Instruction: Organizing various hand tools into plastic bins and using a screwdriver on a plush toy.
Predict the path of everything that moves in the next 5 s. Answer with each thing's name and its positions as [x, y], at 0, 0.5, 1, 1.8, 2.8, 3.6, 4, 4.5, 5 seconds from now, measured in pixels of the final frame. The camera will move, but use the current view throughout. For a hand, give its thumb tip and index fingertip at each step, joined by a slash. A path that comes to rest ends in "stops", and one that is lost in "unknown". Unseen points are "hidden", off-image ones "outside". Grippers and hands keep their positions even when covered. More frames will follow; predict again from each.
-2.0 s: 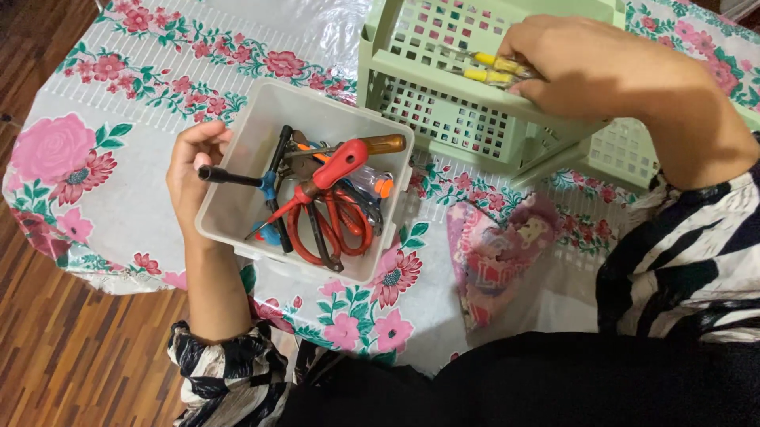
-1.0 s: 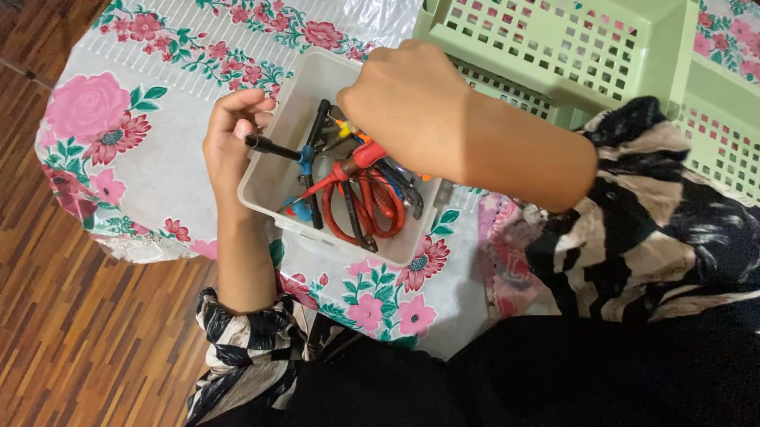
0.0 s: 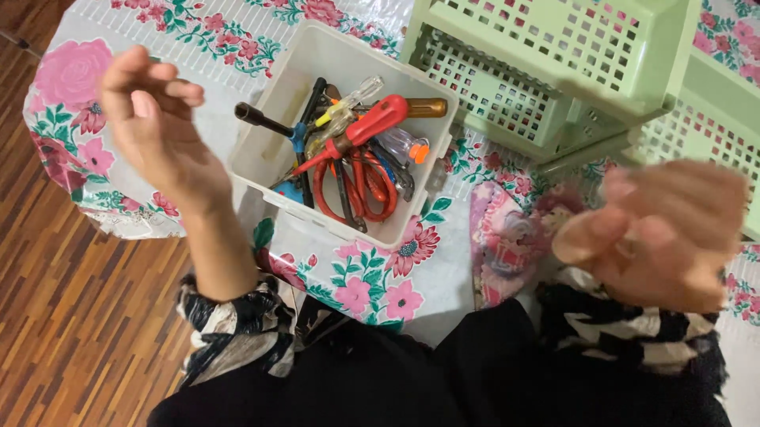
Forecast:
red-handled screwdriver: [347, 140] [388, 119] [333, 48] [519, 329] [515, 274] [516, 264] [489, 219] [490, 224] [480, 237]
pink and purple patterned cloth: [511, 243] [522, 247] [527, 256] [551, 303] [580, 267] [513, 246] [504, 230] [534, 244] [517, 228]
left hand: [140, 101]/[137, 60] [383, 150]/[375, 97] [325, 133]/[322, 116] [515, 350]/[532, 308] [505, 295]/[516, 267] [515, 289]/[511, 262] [504, 252]/[504, 230] [501, 253]/[504, 225] [502, 254]/[498, 228]
right hand: [595, 211]/[620, 217] [512, 287]/[512, 236] [517, 292]/[528, 251] [550, 285]/[563, 273] [601, 297]/[602, 270] [492, 277]/[500, 252] [493, 254]/[502, 219] [493, 258]/[516, 215] [485, 270]/[514, 219]

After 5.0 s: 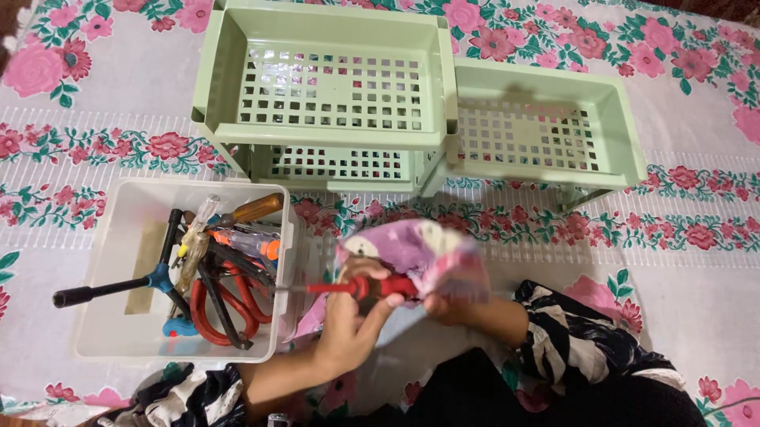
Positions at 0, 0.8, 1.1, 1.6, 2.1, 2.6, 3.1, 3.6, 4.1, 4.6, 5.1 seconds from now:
red-handled screwdriver: [367, 287] [365, 269] [400, 282] [412, 329] [426, 309] [425, 317] [422, 329] [422, 314] [441, 316] [448, 316] [379, 263]
pink and purple patterned cloth: [416, 255] [441, 256] [425, 252] [460, 251] [572, 264] [519, 299] [515, 339] [509, 299] [567, 297] [619, 323] [493, 306]
left hand: [393, 293]/[379, 273] [392, 282]/[380, 261] [411, 302]/[400, 279] [424, 344]/[411, 328] [425, 334]/[412, 313] [426, 339]/[414, 311] [428, 349]/[417, 324] [431, 337]/[410, 320] [440, 341]/[418, 327] [441, 343]/[423, 328] [386, 288]/[387, 276]
right hand: [402, 305]/[412, 247] [423, 293]/[425, 279] [425, 294]/[428, 294] [458, 266]/[454, 298] [633, 249]/[531, 221] [572, 294]/[493, 268] [549, 366]/[473, 340] [543, 297]/[480, 280] [626, 294]/[547, 263] [614, 348]/[556, 322] [515, 367]/[480, 283]

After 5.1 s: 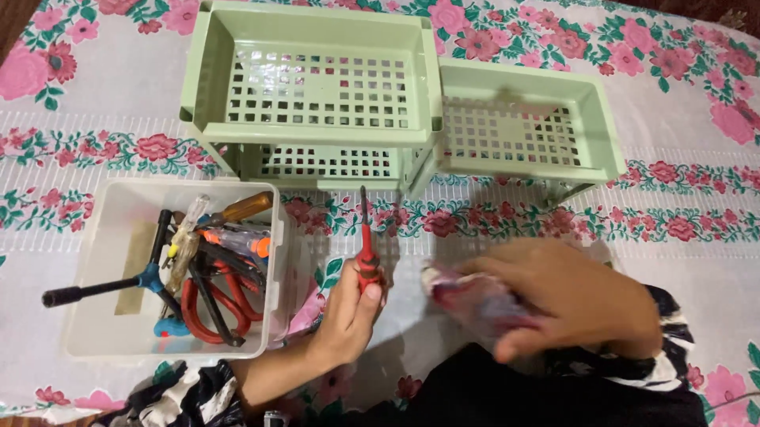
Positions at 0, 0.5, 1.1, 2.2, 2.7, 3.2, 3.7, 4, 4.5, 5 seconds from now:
red-handled screwdriver: [368, 263] [387, 277] [298, 39] [345, 67] stops
pink and purple patterned cloth: [481, 302] [416, 328] [416, 328] [416, 328] [416, 328] [411, 319] [380, 267] [376, 273] [361, 255] [398, 271]
amber-brown-handled screwdriver: [237, 211] [237, 211] [237, 211] [223, 220] [218, 214] [347, 220] [431, 263] [423, 276] [411, 268] [411, 261]
left hand: [375, 288]/[377, 277] [377, 303]/[389, 265] [403, 311]/[404, 282] [403, 313]/[403, 281] [403, 315]/[404, 282] [416, 337]/[402, 273] [366, 278]/[359, 260] [400, 310]/[363, 274] [367, 270]/[317, 216] [414, 280]/[385, 232]
right hand: [504, 361]/[468, 280] [388, 283]/[384, 265] [305, 55]/[311, 44] [256, 223]/[241, 215] [250, 213]/[234, 205] [368, 230]/[361, 203] [441, 273]/[457, 247] [417, 283]/[417, 254] [413, 293]/[420, 264] [421, 297]/[410, 280]

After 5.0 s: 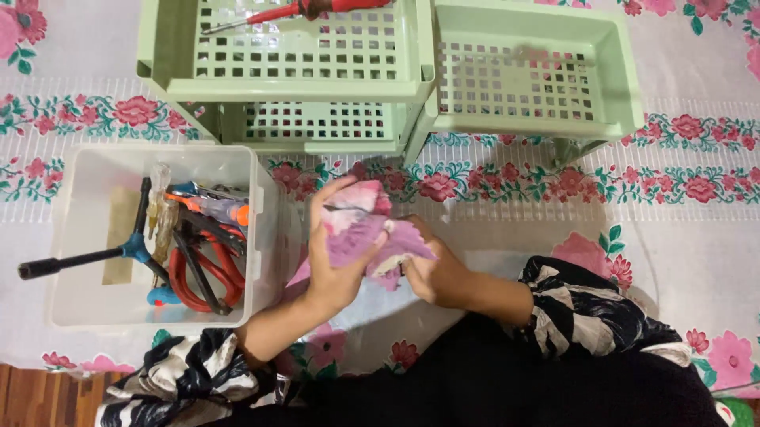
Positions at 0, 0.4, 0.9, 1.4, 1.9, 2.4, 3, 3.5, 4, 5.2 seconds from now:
pink and purple patterned cloth: [368, 231] [387, 248] [388, 261] [391, 269] [397, 258] [400, 259] [398, 265] [398, 265] [399, 265] [405, 286]
amber-brown-handled screwdriver: [398, 225] [410, 230] [388, 246] [407, 238] [421, 246] [427, 244] [424, 248] [423, 250] [426, 250] [432, 261]
left hand: [391, 242]/[360, 192] [394, 266]/[376, 202] [408, 277]/[377, 218] [403, 275]/[396, 232] [398, 275]/[392, 237] [399, 273]/[393, 243] [404, 277]/[401, 241] [409, 276]/[408, 253] [405, 278]/[401, 238] [420, 305]/[417, 259]
right hand: [405, 262]/[394, 244] [412, 258]/[409, 235] [405, 277]/[405, 246] [399, 284]/[397, 258] [437, 249]/[431, 243] [423, 276]/[418, 233] [408, 277]/[424, 198] [409, 277]/[427, 197] [409, 279]/[435, 199] [459, 223]/[438, 227]

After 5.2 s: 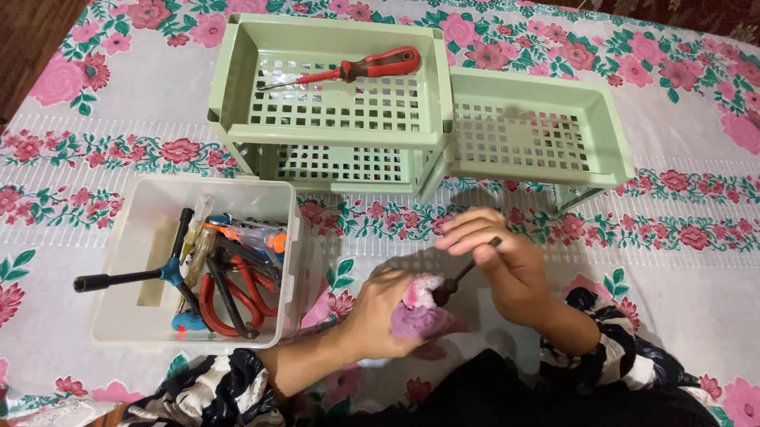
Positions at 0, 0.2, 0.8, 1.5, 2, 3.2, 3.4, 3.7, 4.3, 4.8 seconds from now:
pink and purple patterned cloth: [422, 312] [420, 319] [401, 296] [383, 276] [403, 284] [396, 275] [394, 274] [409, 277] [391, 268] [381, 268]
amber-brown-handled screwdriver: [451, 285] [442, 293] [436, 271] [435, 266] [436, 273] [424, 264] [422, 263] [428, 268] [426, 257] [427, 260]
left hand: [441, 327]/[438, 282] [436, 333]/[436, 289] [412, 297]/[415, 277] [386, 267]/[387, 251] [427, 296]/[420, 267] [411, 287]/[404, 255] [407, 289]/[402, 255] [422, 281]/[408, 256] [394, 266]/[390, 242] [397, 267]/[389, 242]
right hand: [482, 247]/[461, 251] [455, 264]/[438, 268] [448, 279]/[429, 255] [464, 264]/[434, 277] [457, 266]/[424, 276] [444, 269]/[426, 275] [441, 272]/[421, 275] [446, 272]/[410, 266] [443, 266]/[419, 271] [444, 266]/[412, 264]

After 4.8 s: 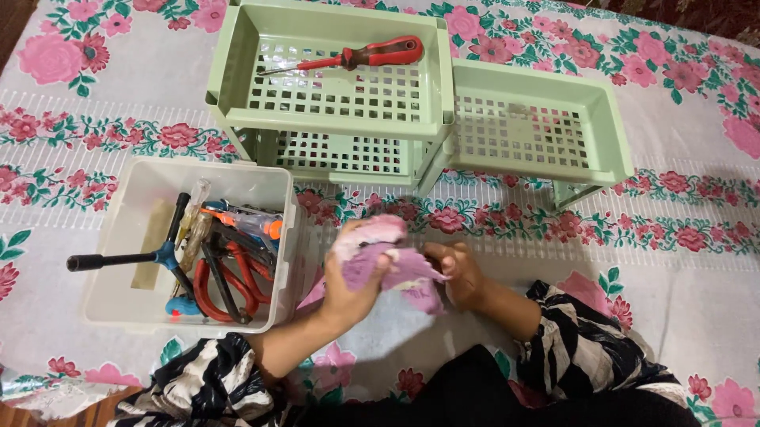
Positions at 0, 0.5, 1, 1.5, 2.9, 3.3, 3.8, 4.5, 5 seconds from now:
pink and purple patterned cloth: [382, 261] [406, 267] [407, 269] [382, 261] [398, 263] [413, 271] [384, 261] [406, 268] [415, 266]
amber-brown-handled screwdriver: [427, 255] [425, 258] [426, 260] [426, 260] [421, 253] [431, 262] [425, 260] [423, 245] [453, 149]
left hand: [398, 260]/[391, 235] [419, 273]/[408, 247] [410, 270]/[400, 243] [388, 260]/[378, 231] [406, 263]/[398, 246] [420, 272]/[411, 250] [385, 254]/[387, 235] [422, 283]/[418, 237] [430, 280]/[421, 239]
right hand: [444, 261]/[412, 259] [438, 277]/[407, 256] [427, 297]/[410, 275] [448, 268]/[415, 271] [446, 271]/[413, 268] [441, 283]/[414, 271] [447, 277]/[419, 273] [451, 318]/[430, 235] [441, 148]/[435, 148]

